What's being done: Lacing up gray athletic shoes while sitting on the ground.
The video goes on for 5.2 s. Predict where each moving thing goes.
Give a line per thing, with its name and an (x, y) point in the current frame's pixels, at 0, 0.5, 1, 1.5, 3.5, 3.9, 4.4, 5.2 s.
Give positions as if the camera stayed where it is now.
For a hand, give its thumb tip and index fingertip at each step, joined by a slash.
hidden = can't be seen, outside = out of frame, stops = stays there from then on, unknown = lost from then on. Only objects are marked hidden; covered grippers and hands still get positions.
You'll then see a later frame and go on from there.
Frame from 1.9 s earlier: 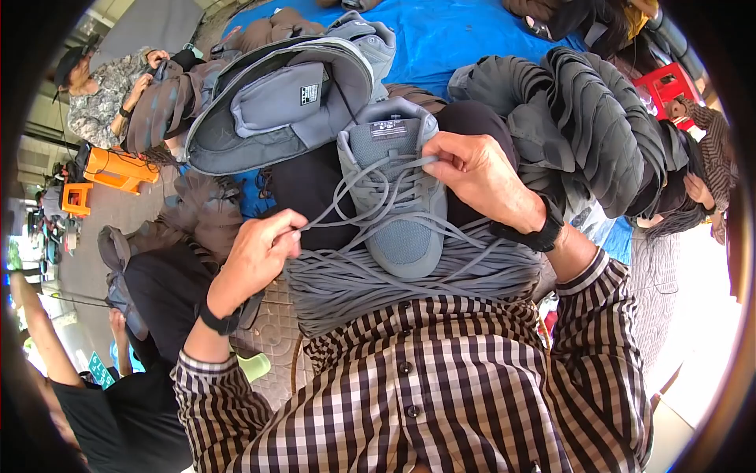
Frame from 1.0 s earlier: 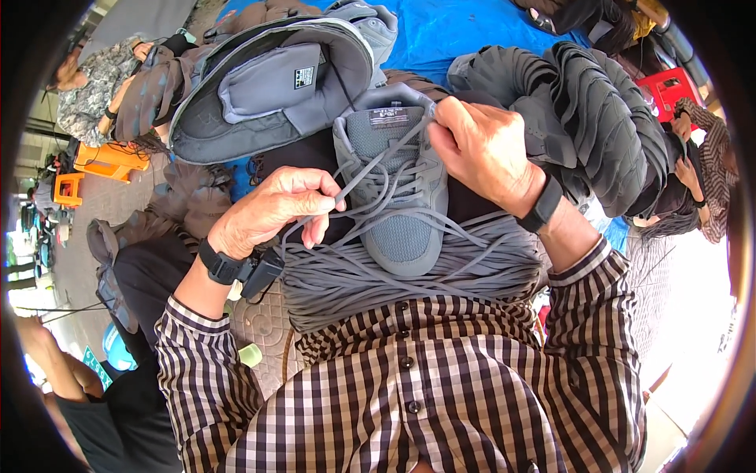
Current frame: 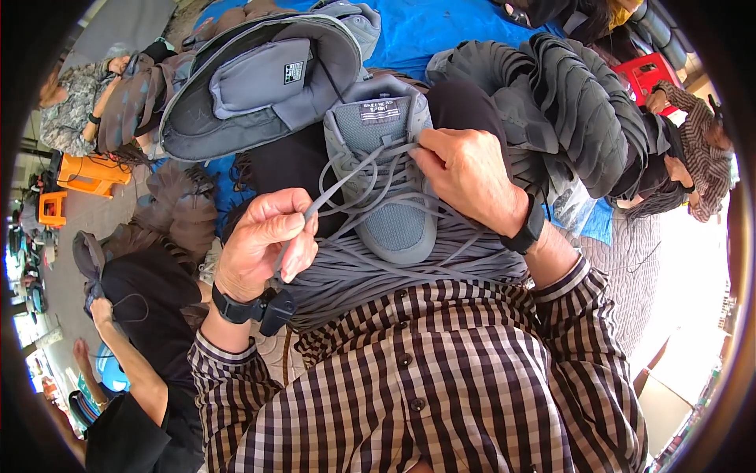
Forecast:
gray shoelace: (378, 168) (380, 169) (374, 168) (373, 167) (395, 148) (390, 149) (433, 124) (364, 249)
left hand: (294, 213)/(303, 230) (232, 189)/(248, 199) (237, 166)/(237, 157) (310, 190)/(307, 179) (355, 163)/(356, 138) (350, 162)/(346, 135) (398, 145)/(415, 107) (440, 342)/(447, 323)
right hand: (421, 152)/(437, 156) (433, 140)/(443, 145) (445, 150)/(449, 151) (433, 167)/(437, 167) (576, 62)/(562, 92) (580, 66)/(569, 93) (636, 89)/(614, 92) (509, 311)/(495, 308)

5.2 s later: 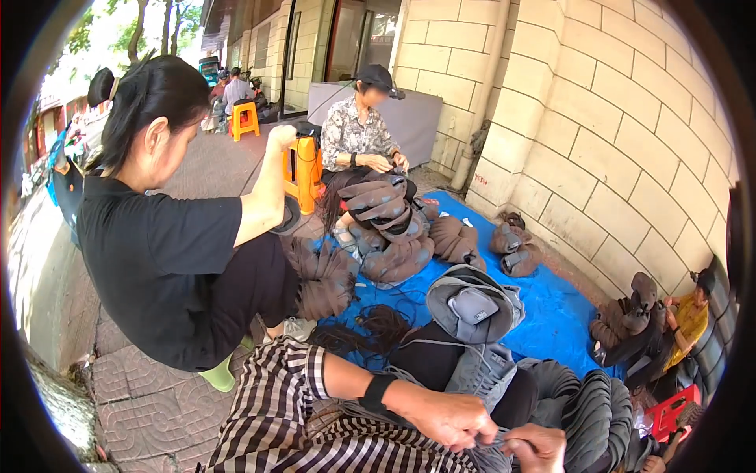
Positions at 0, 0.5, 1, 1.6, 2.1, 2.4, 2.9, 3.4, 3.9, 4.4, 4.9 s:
left hand: (470, 449)/(476, 445) (469, 422)/(460, 426) (468, 415)/(457, 416) (469, 394)/(461, 395) (481, 359)/(474, 361) (489, 359)/(488, 356) (478, 362)/(478, 357) (479, 364)/(478, 361) (485, 369)/(483, 366) (481, 367)/(482, 363) (478, 369)/(485, 366)
right hand: (513, 441)/(509, 436) (477, 419)/(477, 414) (479, 414)/(477, 409) (544, 382)/(541, 382) (508, 348)/(508, 342) (498, 356)/(500, 352) (489, 359)/(487, 362) (493, 353)/(489, 358) stops

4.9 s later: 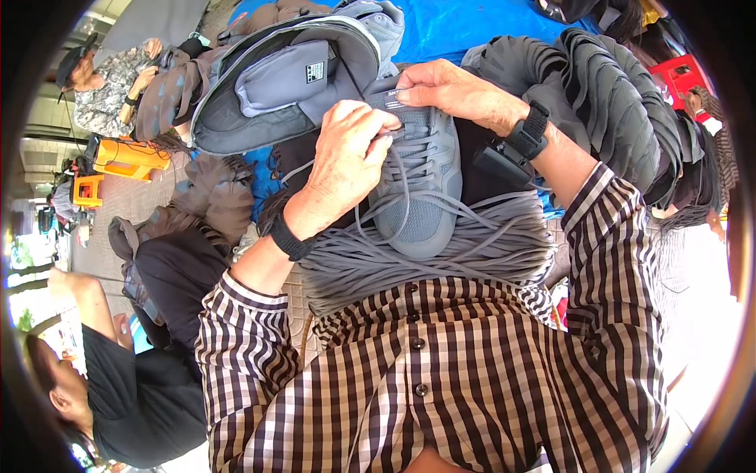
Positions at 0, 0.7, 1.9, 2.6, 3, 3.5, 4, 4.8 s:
left hand: (387, 139)/(391, 128) (393, 127)/(390, 82) (403, 122)/(417, 95) (377, 161)/(355, 175) (368, 146)/(366, 138) (387, 148)/(391, 133) (362, 135)/(362, 123) (374, 142)/(366, 141)
right hand: (397, 99)/(401, 107) (396, 101)/(397, 107) (448, 129)/(452, 121) (513, 143)/(514, 132) (472, 139)/(474, 136) (555, 149)/(559, 149) (509, 149)/(508, 133) (453, 145)/(460, 144)

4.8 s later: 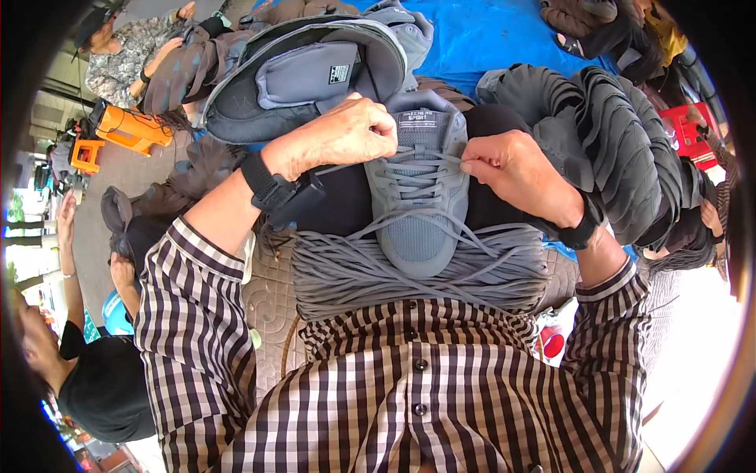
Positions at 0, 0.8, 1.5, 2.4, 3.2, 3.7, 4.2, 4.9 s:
gray shoelace: (415, 174) (419, 174) (422, 176) (419, 166) (415, 164) (420, 159) (423, 156) (417, 163)
left hand: (391, 153)/(382, 151) (396, 155)/(383, 152) (400, 156)/(387, 151) (385, 137)/(377, 132) (310, 159)/(310, 151) (257, 199)/(250, 204) (255, 213)/(253, 214) (257, 202)/(258, 199)
right hand: (469, 168)/(475, 168) (478, 179)/(482, 175) (475, 150)/(476, 138) (473, 155)/(474, 163) (524, 156)/(523, 151) (599, 188)/(597, 179) (598, 189)/(597, 181) (467, 137)/(468, 132)

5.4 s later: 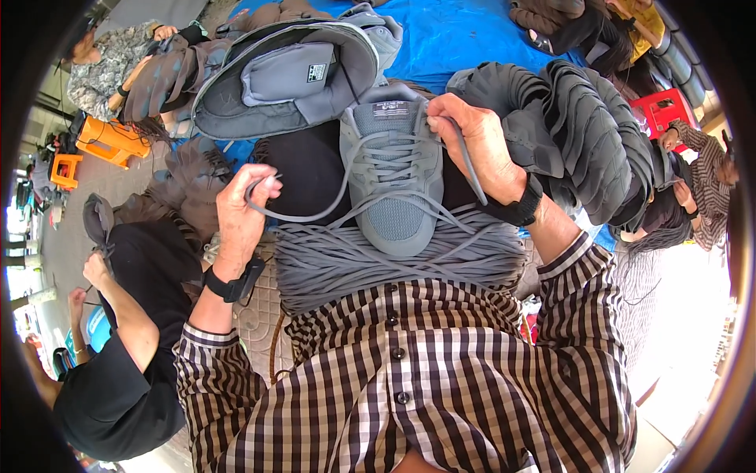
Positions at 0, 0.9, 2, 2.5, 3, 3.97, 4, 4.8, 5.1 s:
gray shoelace: (390, 158) (391, 160) (391, 159) (389, 167) (392, 170) (393, 170) (396, 168) (396, 140) (395, 140)
left hand: (273, 176)/(274, 173) (341, 136)/(341, 134) (339, 141)/(351, 124) (332, 143)/(344, 128) (350, 150)/(345, 140) (389, 122)/(383, 119) (389, 117)/(382, 116) (389, 8)/(399, 27) (395, 22)/(412, 35)
right hand: (435, 121)/(436, 114) (431, 125)/(434, 116) (448, 133)/(442, 113) (432, 127)/(415, 108) (433, 139)/(425, 126) (395, 97)/(402, 99) (395, 97)/(400, 98) (405, 27)/(411, 24) (407, 28)/(410, 30)

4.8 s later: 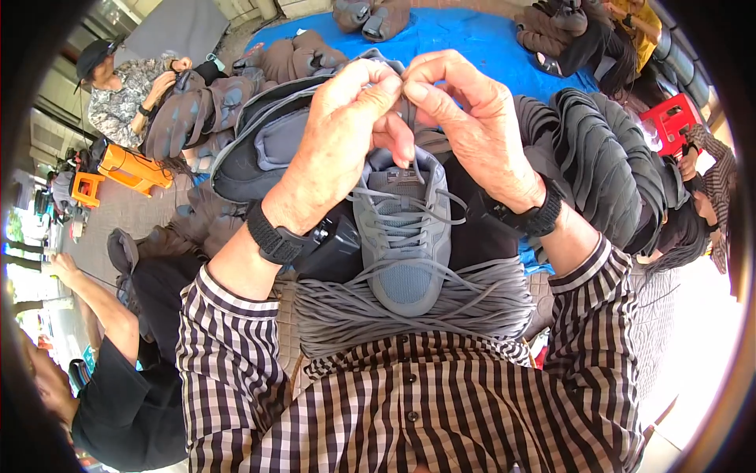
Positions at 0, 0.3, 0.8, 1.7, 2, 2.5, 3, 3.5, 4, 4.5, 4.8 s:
left hand: (394, 76)/(405, 93) (400, 90)/(418, 100) (413, 118)/(421, 123) outside outside/(484, 15) (363, 45)/(374, 44) (362, 203)/(367, 193) (359, 189)/(360, 184) (354, 194)/(351, 188) (369, 175)/(366, 173) (366, 178)/(363, 177)
right hand: (410, 95)/(416, 91) (412, 95)/(416, 95) (430, 150)/(428, 150) (433, 148)/(427, 148) (493, 25)/(432, 27) (438, 28)/(407, 58) (458, 31)/(428, 54) (471, 45)/(443, 67) (498, 73)/(457, 97) (587, 85)/(549, 96) outside

